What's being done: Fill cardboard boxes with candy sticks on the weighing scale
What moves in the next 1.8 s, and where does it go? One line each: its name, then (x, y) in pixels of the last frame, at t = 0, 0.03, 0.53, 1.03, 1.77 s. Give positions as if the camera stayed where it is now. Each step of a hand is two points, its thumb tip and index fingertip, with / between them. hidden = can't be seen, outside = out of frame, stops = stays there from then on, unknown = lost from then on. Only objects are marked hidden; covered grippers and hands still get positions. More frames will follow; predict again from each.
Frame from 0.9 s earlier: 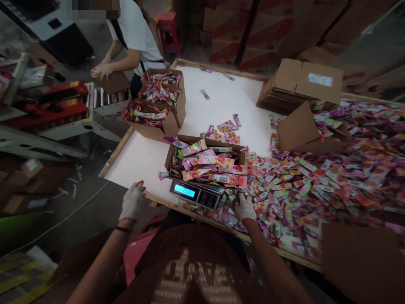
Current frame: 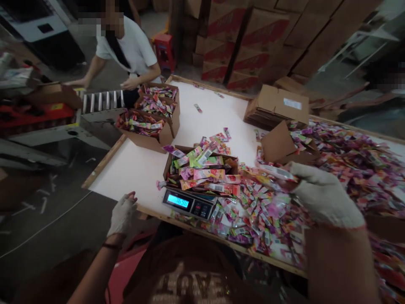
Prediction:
handful of wrapped candy sticks: (275, 178) (278, 182) (292, 190) hidden hidden
left hand: (135, 193)/(136, 192) (135, 194)/(135, 193) (143, 186)/(143, 186) (139, 193)/(139, 192) (174, 150)/(168, 151)
right hand: (275, 182)/(279, 180) (279, 186)/(286, 184) (276, 187)/(282, 185) (255, 171)/(255, 160) (243, 171)/(241, 163)

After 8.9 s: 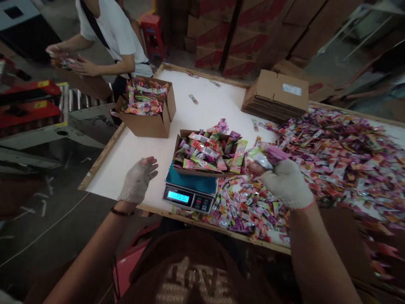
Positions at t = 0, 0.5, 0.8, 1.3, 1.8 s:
handful of wrapped candy sticks: (266, 156) (251, 154) hidden hidden hidden
left hand: (148, 158)/(151, 159) (138, 175)/(139, 175) (138, 175)/(141, 174) (146, 170)/(149, 170) (148, 173)/(150, 173)
right hand: (245, 163)/(248, 156) (245, 161)/(244, 150) (267, 156)/(270, 147) (228, 208)/(225, 208) unknown

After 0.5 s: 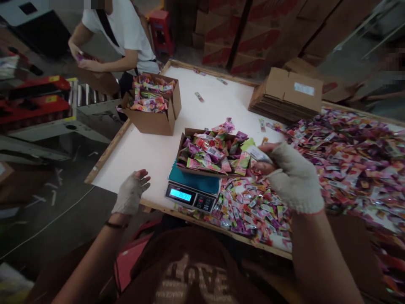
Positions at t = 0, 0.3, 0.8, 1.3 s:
left hand: (141, 171)/(143, 172) (142, 171)/(144, 171) (150, 167)/(152, 167) (152, 170)/(153, 170)
right hand: (252, 163)/(250, 152) (275, 159)/(278, 149) (230, 208)/(226, 209) unknown

